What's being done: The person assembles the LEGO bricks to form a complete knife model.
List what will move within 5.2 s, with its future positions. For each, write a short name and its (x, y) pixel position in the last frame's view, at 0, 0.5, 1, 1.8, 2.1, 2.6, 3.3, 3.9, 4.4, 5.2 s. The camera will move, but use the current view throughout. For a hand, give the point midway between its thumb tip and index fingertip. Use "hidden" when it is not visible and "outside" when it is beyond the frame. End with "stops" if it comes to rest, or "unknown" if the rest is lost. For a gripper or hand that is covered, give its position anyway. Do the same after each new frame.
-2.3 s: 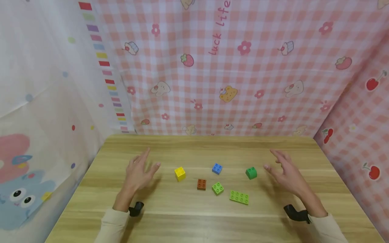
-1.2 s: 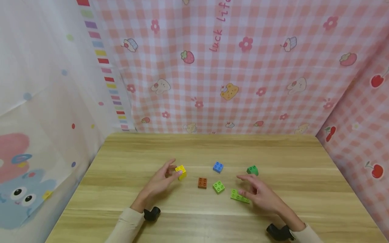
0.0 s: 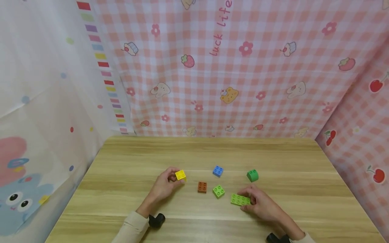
long lime green plate: (241, 200) (239, 199) (236, 190) (217, 170) (209, 168) (199, 167) (189, 171) (182, 175) stops
right hand: (236, 197) (235, 196) (232, 187) (215, 169) (207, 167) (198, 167) (188, 170) (182, 173) stops

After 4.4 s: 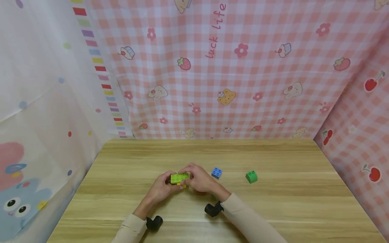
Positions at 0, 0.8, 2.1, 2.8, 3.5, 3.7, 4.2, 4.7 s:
right hand: (179, 176) (179, 175) (181, 176) (180, 176) (180, 177) (181, 175) (200, 172) (213, 186)

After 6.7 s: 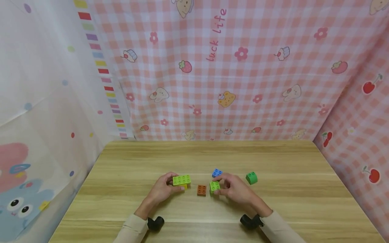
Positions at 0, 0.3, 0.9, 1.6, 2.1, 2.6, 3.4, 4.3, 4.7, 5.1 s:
small lime green square brick: (215, 186) (211, 180) (200, 175) (188, 171) (184, 171) (181, 174) stops
right hand: (212, 184) (208, 179) (198, 174) (187, 170) (182, 170) (180, 173) stops

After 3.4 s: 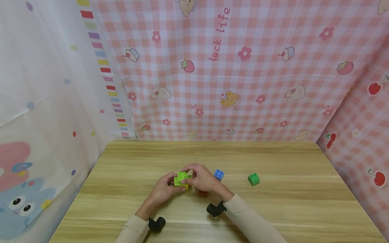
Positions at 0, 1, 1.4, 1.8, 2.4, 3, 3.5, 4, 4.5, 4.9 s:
right hand: (182, 175) (181, 176) (181, 176) (181, 176) (181, 176) (182, 176) (182, 177) (181, 176) (192, 174) (197, 178)

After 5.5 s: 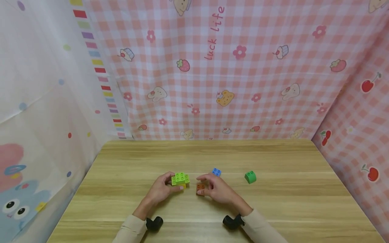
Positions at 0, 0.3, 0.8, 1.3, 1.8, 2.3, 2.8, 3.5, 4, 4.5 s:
brown square brick: (201, 189) (201, 188) (201, 189) (201, 188) (200, 189) (199, 185) (197, 175) (186, 170) (182, 172) (180, 173)
right hand: (196, 182) (197, 184) (197, 186) (197, 187) (197, 186) (196, 183) (194, 173) (183, 168) (179, 170) (178, 171)

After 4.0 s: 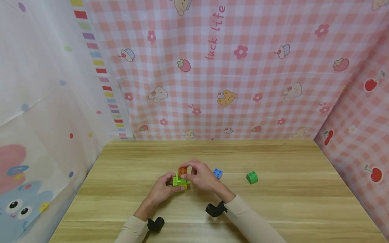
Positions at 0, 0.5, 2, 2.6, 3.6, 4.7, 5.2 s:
right hand: (180, 170) (179, 172) (178, 172) (178, 172) (178, 173) (184, 167) (205, 159)

